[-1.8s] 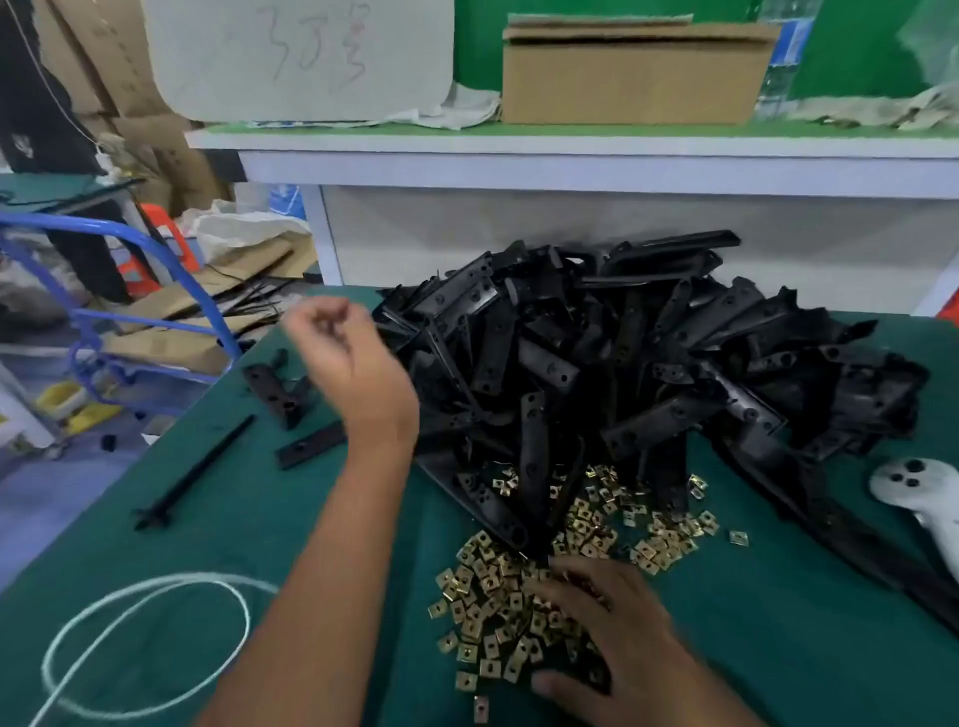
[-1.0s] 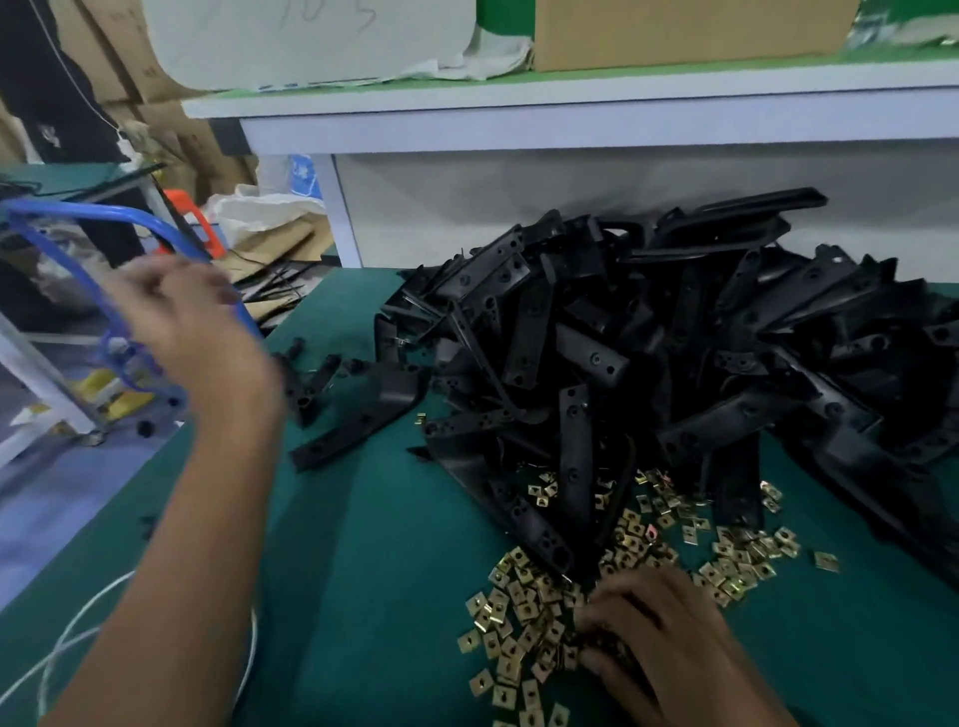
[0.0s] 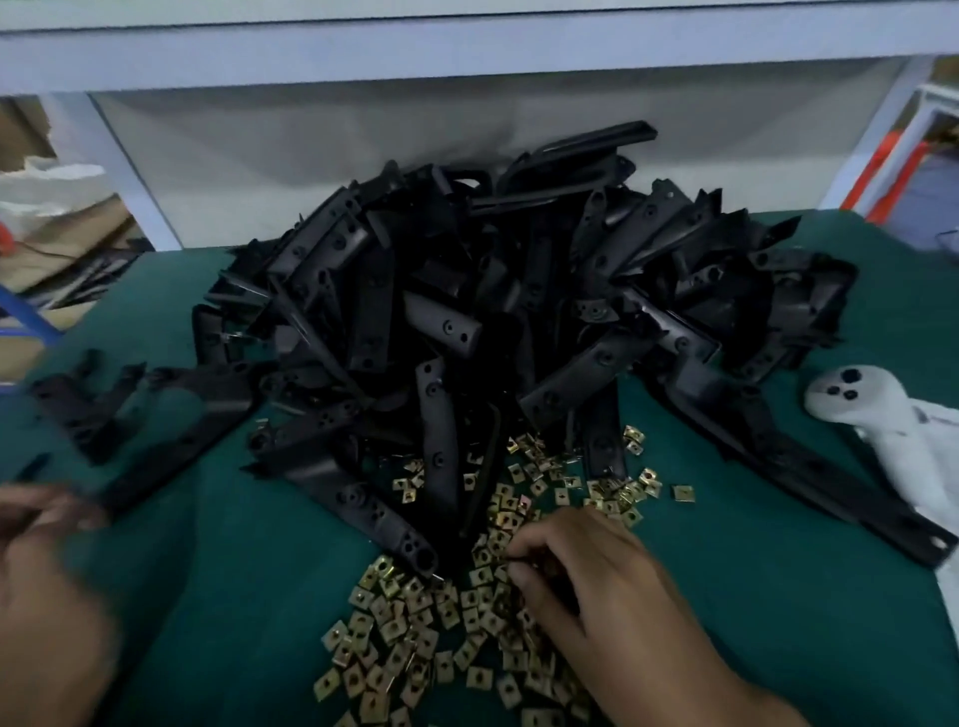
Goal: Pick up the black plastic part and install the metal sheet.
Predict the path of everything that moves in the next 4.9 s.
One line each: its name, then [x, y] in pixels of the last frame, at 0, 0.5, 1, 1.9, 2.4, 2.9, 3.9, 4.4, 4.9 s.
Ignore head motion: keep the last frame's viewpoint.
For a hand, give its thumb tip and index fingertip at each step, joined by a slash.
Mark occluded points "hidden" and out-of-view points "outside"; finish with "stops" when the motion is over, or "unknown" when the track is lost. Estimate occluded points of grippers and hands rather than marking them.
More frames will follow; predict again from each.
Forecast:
black angled plastic bracket: [484, 472] [484, 472] [484, 472] [471, 473] [528, 408] [418, 493] [470, 560] [477, 599] [480, 601]
brass metal clip: hidden hidden hidden hidden [583, 465] [583, 474] [577, 513] [556, 512] [550, 533]

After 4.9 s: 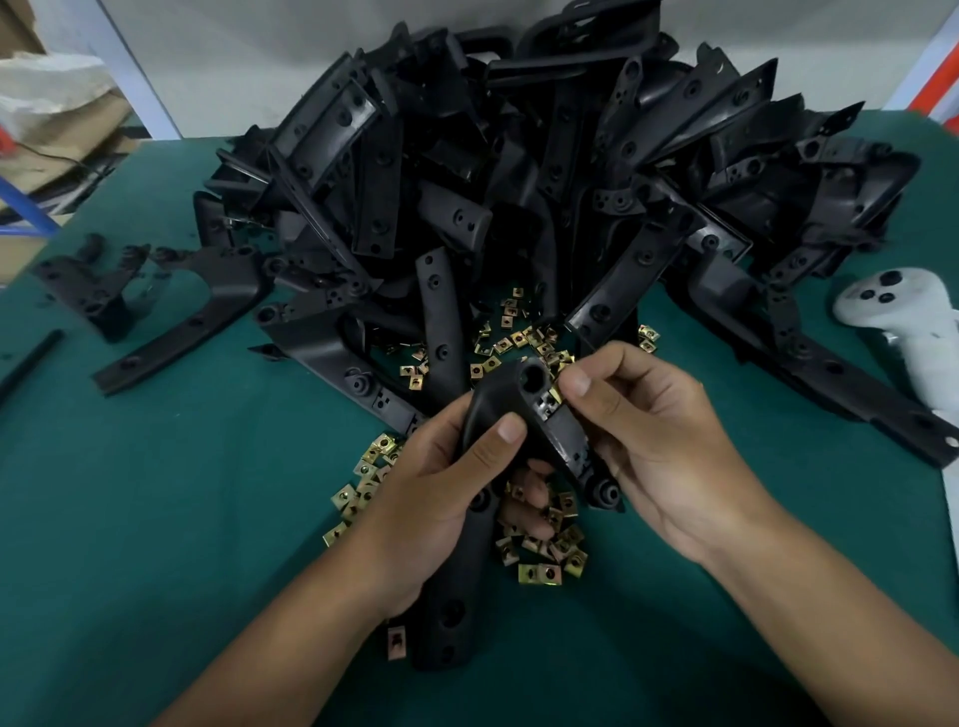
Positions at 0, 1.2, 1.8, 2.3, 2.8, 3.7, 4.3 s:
black angled plastic bracket: [482, 468] [463, 454] [463, 451] [479, 449] [468, 455] [460, 450] [511, 428]
brass metal clip: [556, 393] [497, 358] [497, 360] [503, 363] [498, 362] [482, 353] [523, 311]
brass metal clip: hidden [575, 363] [575, 373] [563, 384] [557, 397] [534, 393] [584, 347]
left hand: [518, 420]/[545, 417] [480, 387]/[523, 393] [503, 411]/[525, 405] [510, 412]/[526, 407] [513, 408]/[525, 404] [491, 399]/[505, 389] [504, 406]/[526, 381]
right hand: [567, 382]/[566, 389] [576, 378]/[558, 328] [583, 377]/[562, 360] [569, 399]/[567, 345] [576, 397]/[572, 351] [549, 401]/[575, 365] [585, 365]/[593, 333]

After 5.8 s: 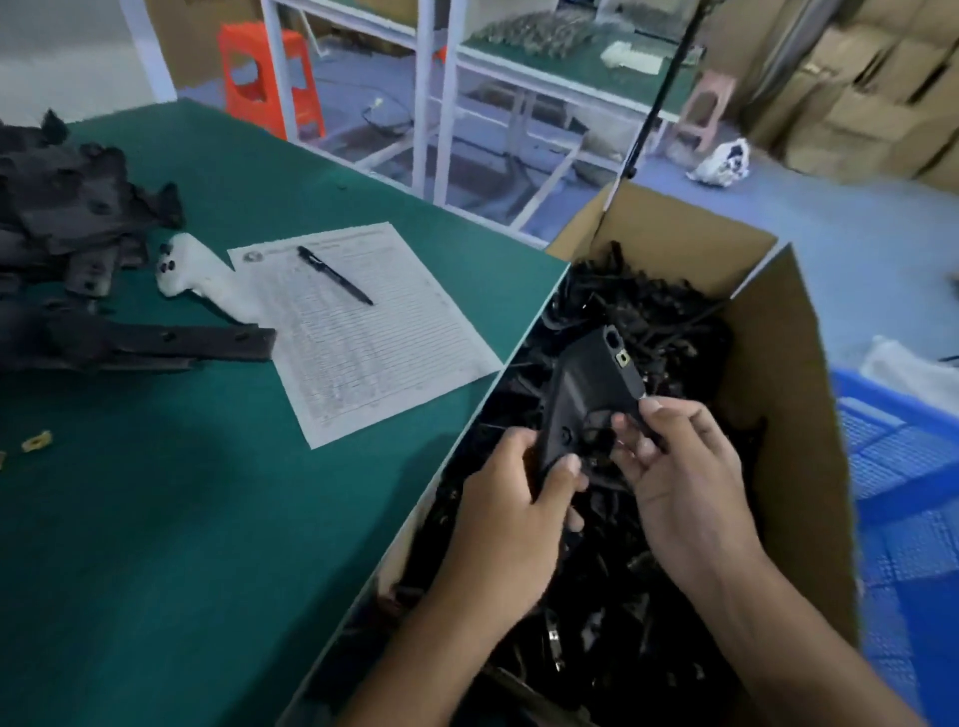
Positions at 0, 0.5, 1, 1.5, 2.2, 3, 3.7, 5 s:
black angled plastic bracket: [577, 405] [597, 437] hidden hidden hidden hidden hidden hidden
left hand: [571, 454]/[570, 448] [585, 416]/[562, 398] outside outside outside outside outside outside
right hand: [643, 404]/[654, 413] [643, 457]/[647, 445] outside outside outside outside outside outside

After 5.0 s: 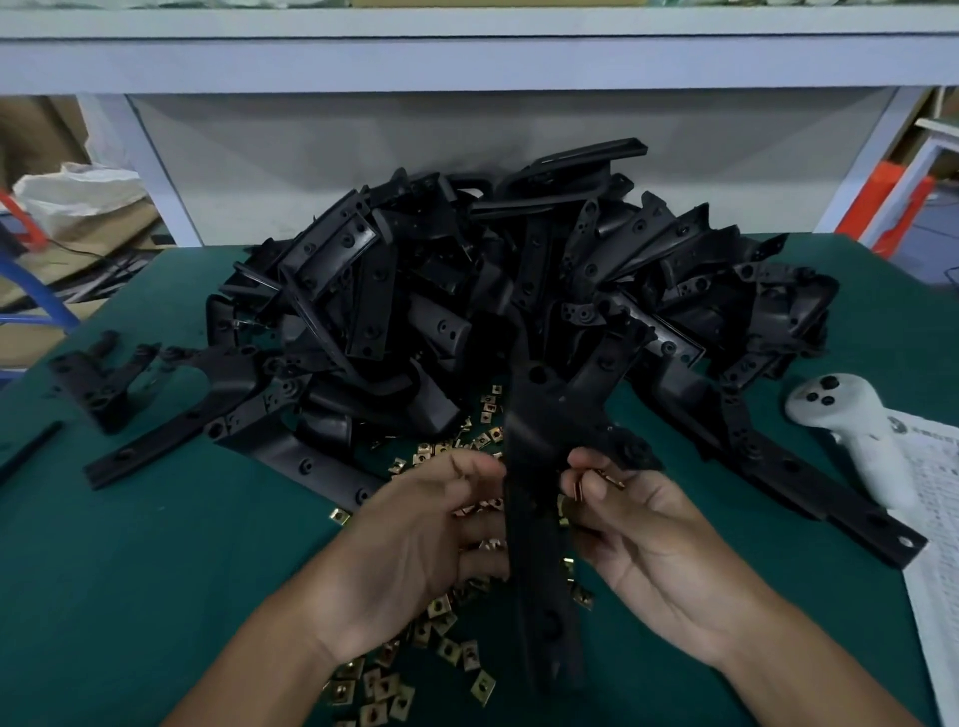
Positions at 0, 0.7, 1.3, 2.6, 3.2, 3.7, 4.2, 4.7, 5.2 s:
black angled plastic bracket: [535, 502] [469, 554] [486, 603] [477, 608] [469, 607] [469, 627] [472, 585] [452, 570] [453, 578]
brass metal clip: [580, 486] [569, 485] [560, 484] [550, 494] [533, 494] [544, 522] [526, 472] [475, 459] [487, 468]
left hand: [492, 491]/[519, 473] [482, 461]/[498, 475] [526, 522]/[524, 512] [523, 521]/[522, 516] [516, 516]/[520, 511] [530, 532]/[544, 520] [514, 492]/[539, 464] [486, 489]/[505, 466] [498, 500]/[518, 483]
right hand: [591, 501]/[566, 466] [555, 510]/[543, 482] [574, 494]/[571, 493] [577, 493]/[567, 495] [575, 496]/[547, 489] [567, 521]/[556, 512] [588, 485]/[549, 472] [580, 501]/[553, 440] [576, 506]/[565, 496]

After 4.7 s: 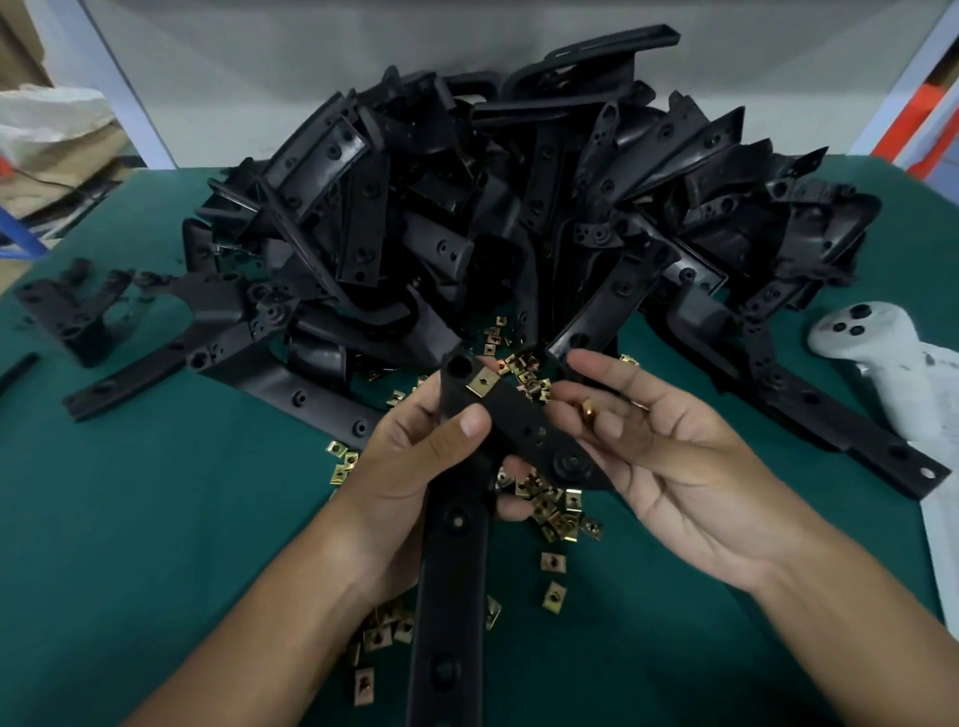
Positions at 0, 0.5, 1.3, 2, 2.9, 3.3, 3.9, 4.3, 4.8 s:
black angled plastic bracket: [460, 495] [460, 503] [476, 515] [471, 513] [470, 516] [467, 513] [467, 498] [484, 502] [527, 486]
brass metal clip: [482, 382] [495, 393] [503, 402] [499, 397] [493, 396] [493, 391] [470, 377] [481, 384] [517, 380]
brass metal clip: [587, 409] [588, 424] [582, 425] [570, 424] [564, 428] [563, 425] [540, 408] [551, 416] [591, 400]
left hand: [494, 413]/[515, 392] [508, 425]/[528, 410] [551, 471]/[534, 449] [543, 460]/[537, 434] [541, 461]/[539, 432] [533, 457]/[527, 429] [525, 433]/[508, 405] [533, 438]/[508, 412] [518, 409]/[498, 350]
right hand: [598, 427]/[568, 365] [595, 430]/[581, 422] [589, 413]/[568, 410] [586, 441]/[569, 405] [588, 435]/[565, 398] [587, 435]/[561, 392] [554, 464]/[556, 368] [557, 452]/[571, 388] [596, 426]/[604, 377]

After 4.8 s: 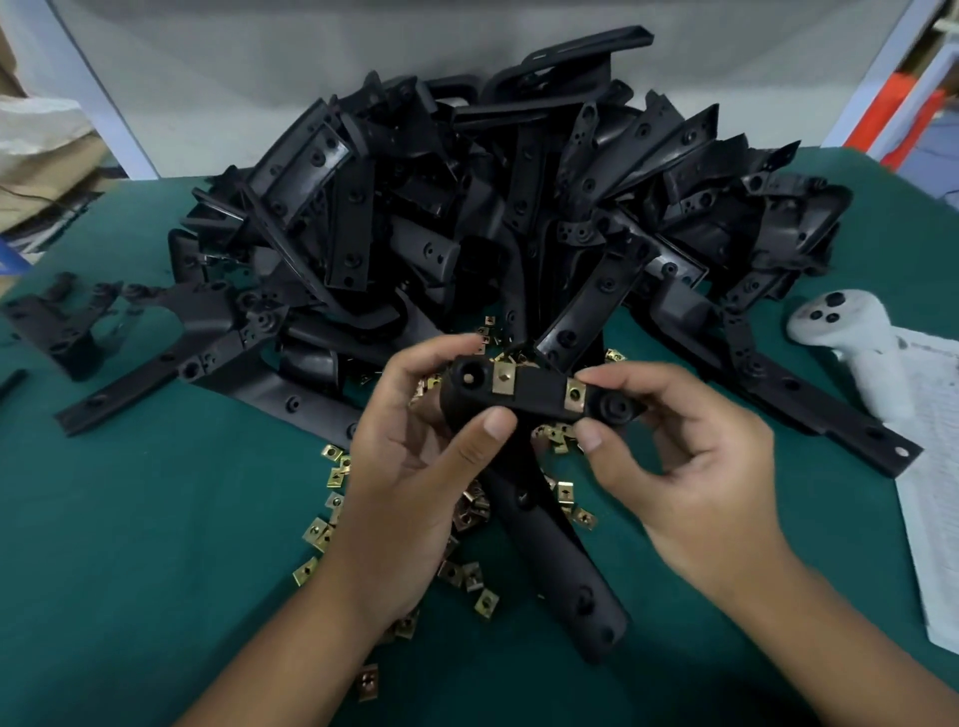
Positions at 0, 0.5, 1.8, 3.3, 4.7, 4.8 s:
black angled plastic bracket: [517, 480] [955, 660] hidden hidden hidden hidden
black angled plastic bracket: [262, 391] [262, 391] [262, 391] [483, 469] [532, 539] [530, 539]
brass metal clip: [503, 378] [915, 520] hidden hidden hidden hidden
brass metal clip: [575, 394] outside hidden hidden hidden hidden
brass metal clip: hidden hidden hidden [570, 446] [620, 427] [614, 429]
left hand: [505, 406]/[485, 350] [903, 557]/[954, 496] [529, 403]/[524, 374] [450, 405]/[447, 377] [535, 473]/[531, 433] [532, 473]/[529, 432]
right hand: [581, 419]/[586, 372] outside [673, 665]/[703, 648] [559, 450]/[558, 425] [608, 384]/[607, 411] [601, 389]/[606, 416]

